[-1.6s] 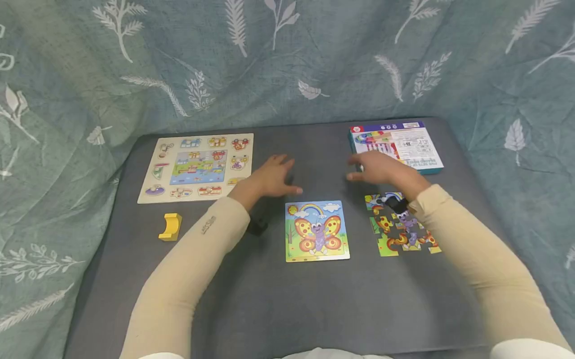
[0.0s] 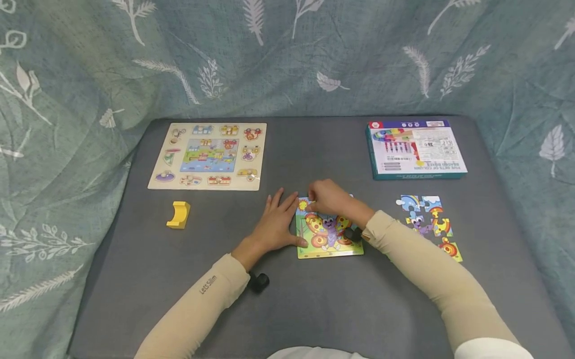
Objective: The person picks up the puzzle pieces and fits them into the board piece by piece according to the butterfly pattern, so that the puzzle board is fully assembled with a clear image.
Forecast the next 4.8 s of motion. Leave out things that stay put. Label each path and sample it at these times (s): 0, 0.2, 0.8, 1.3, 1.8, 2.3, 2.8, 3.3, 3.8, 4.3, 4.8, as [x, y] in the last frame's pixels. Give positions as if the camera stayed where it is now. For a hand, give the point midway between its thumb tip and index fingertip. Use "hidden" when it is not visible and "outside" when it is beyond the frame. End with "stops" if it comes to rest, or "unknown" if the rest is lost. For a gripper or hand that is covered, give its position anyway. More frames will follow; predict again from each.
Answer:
rainbow puzzle piece: [410, 203] [410, 203] [410, 203] [409, 201] [345, 200] [325, 206] stops
cloud corner puzzle piece: [431, 203] [431, 203] [431, 203] [431, 203] [431, 203] [431, 203] [431, 203] [430, 202] [429, 200] [344, 201] [341, 205]
right hand: [297, 206] [298, 205] [333, 191] [395, 201] [337, 196] [314, 203] [307, 200] [388, 190] [408, 197] [330, 199] [326, 195]

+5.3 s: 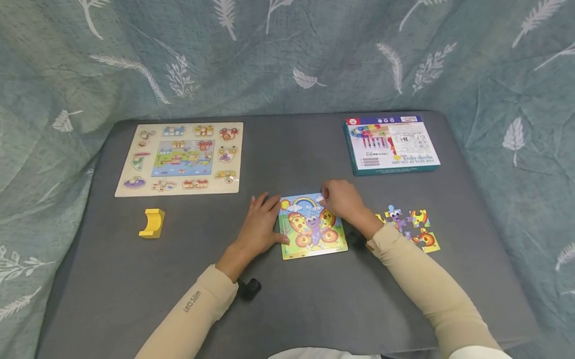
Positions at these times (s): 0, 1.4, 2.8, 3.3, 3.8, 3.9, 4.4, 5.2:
butterfly face puzzle piece: [395, 216] [395, 211] [311, 218] stops
green-edged wing puzzle piece: [374, 222] [374, 222] [374, 222] [374, 222] [373, 222] [373, 221] [337, 215] [294, 219]
right hand: [311, 201] [374, 211] [298, 217] [296, 216] [353, 214] [357, 218] [324, 212] [285, 220]

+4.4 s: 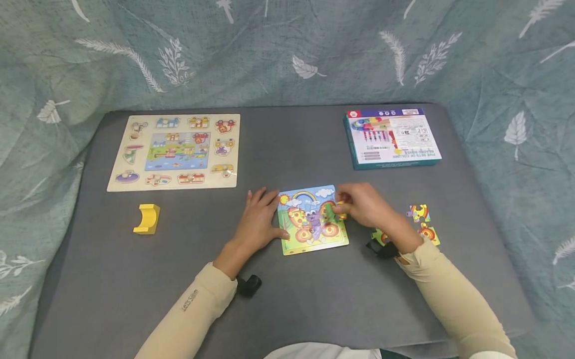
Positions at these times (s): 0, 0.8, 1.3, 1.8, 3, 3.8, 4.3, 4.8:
green-edged wing puzzle piece: [338, 210] [293, 215] stops
yellow spotted wing puzzle piece: [419, 212] [419, 212] [419, 212] [419, 210] [423, 209] [329, 210] stops
right hand: [324, 208] [284, 215] [303, 208] [397, 202] [407, 208] [315, 209] [316, 206] [365, 228]

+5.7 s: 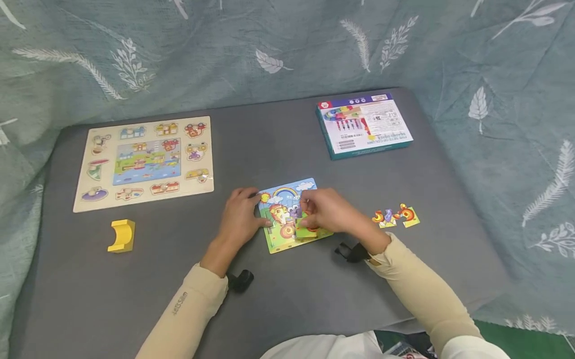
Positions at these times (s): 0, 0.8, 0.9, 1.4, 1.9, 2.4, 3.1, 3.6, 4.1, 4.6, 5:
green corner puzzle piece: [305, 228] [281, 234] stops
purple butterfly body puzzle piece: [385, 217] [385, 217] [385, 217] [385, 217] [378, 216] [373, 214] [297, 227] stops
orange wing corner puzzle piece: [408, 215] [408, 215] [408, 215] [408, 215] [408, 215] [408, 215] [408, 215] [408, 215] [408, 215] [408, 215] [348, 213]
right hand: [293, 219] [263, 225] [263, 225] [265, 226] [340, 207] [357, 213] [281, 221] [282, 220] [365, 201] [386, 212] [326, 208]

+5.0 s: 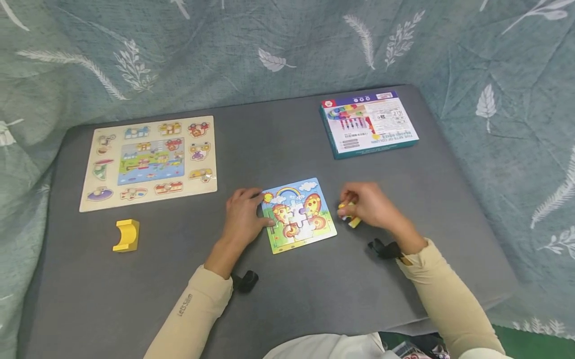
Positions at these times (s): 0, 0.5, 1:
orange wing corner puzzle piece: [350, 214] [315, 223] [315, 225]
right hand: [329, 209] [300, 215] [302, 216]

